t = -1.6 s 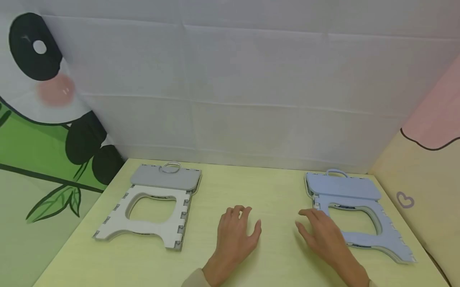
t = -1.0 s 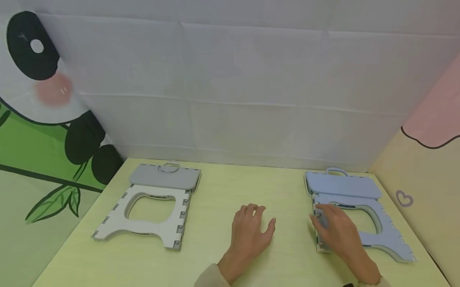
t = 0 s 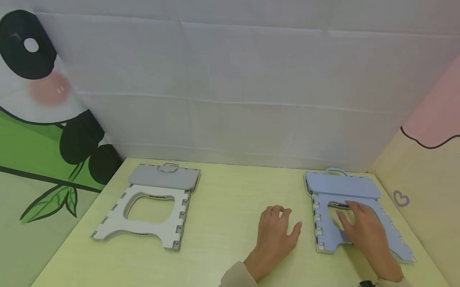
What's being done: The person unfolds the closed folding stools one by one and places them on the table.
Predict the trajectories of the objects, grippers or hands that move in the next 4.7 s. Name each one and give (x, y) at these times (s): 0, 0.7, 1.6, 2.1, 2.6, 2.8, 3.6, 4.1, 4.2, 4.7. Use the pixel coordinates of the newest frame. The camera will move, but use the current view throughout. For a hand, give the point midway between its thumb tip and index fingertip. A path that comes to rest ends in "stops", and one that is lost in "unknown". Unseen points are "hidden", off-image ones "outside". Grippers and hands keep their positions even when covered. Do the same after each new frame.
light blue folding stool: (354, 210) (354, 210) (353, 210) (353, 209) (354, 210) (353, 211) (345, 213) (339, 217) (337, 218) (331, 221)
left hand: (287, 216) (301, 219) (321, 231) (324, 235) (324, 234) (321, 233) (310, 230) (303, 231) (301, 231) (292, 231)
right hand: (335, 207) (359, 213) (374, 219) (374, 219) (375, 221) (374, 222) (366, 228) (361, 234) (360, 236) (353, 239)

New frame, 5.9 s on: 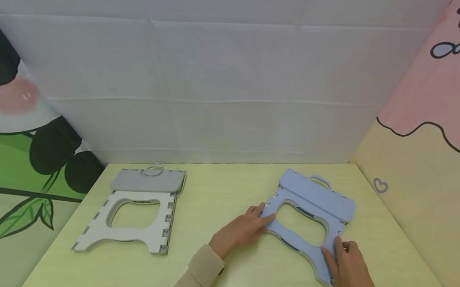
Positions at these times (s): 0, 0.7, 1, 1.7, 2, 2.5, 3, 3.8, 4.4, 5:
left hand: (263, 221) (274, 217) (283, 219) (299, 229) (307, 235) (317, 240) (323, 244) (335, 250) (329, 241) (330, 246)
right hand: (322, 241) (325, 230) (327, 219) (326, 204) (328, 199) (328, 195) (327, 190) (319, 182) (315, 181) (314, 181)

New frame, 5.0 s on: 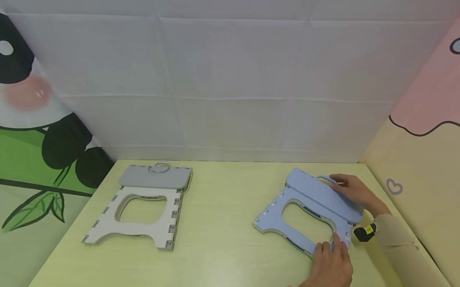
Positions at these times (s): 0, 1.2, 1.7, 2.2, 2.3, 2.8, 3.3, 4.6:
light blue folding stool: (314, 214) (315, 212) (314, 210) (312, 209) (311, 209) (312, 207) (311, 206) (317, 201)
left hand: (338, 248) (336, 251) (332, 250) (324, 250) (322, 250) (312, 239) (308, 239) (308, 232)
right hand: (322, 180) (330, 182) (335, 184) (337, 187) (337, 188) (340, 191) (342, 191) (352, 179)

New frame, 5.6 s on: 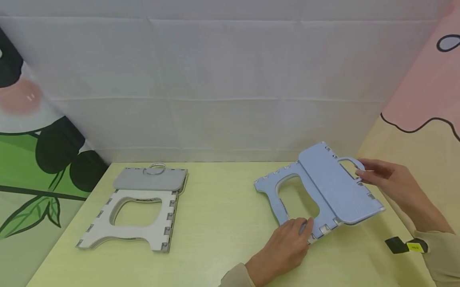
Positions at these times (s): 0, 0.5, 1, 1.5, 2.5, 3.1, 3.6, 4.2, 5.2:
light blue folding stool: (316, 194) (318, 192) (320, 190) (322, 189) (323, 187) (323, 187) (322, 187) (321, 189) (317, 189)
right hand: (350, 169) (354, 165) (354, 161) (356, 158) (351, 153) (347, 153) (341, 154) (334, 155) (326, 158)

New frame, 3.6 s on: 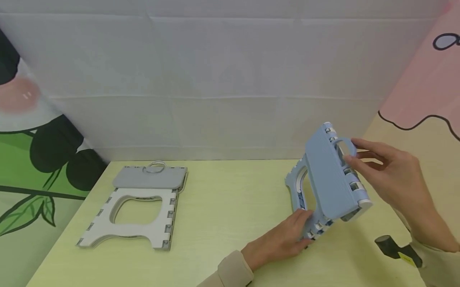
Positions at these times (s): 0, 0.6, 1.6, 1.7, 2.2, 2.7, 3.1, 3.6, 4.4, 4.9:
right hand: (343, 151) (336, 152) (328, 155) (326, 155) (331, 158) (337, 166) (336, 177) (333, 188) (326, 205) (320, 212)

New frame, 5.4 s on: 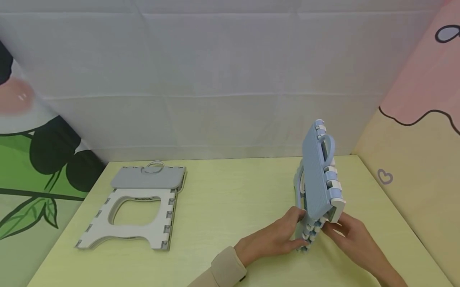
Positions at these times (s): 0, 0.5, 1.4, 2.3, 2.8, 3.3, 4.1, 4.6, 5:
left hand: (301, 227) (301, 227) (300, 227) (299, 229) (299, 228) (296, 227) (292, 226) (290, 225) (289, 224)
right hand: (313, 218) (309, 221) (306, 221) (311, 224) (316, 226) (320, 226) (326, 224) (331, 223) (334, 222)

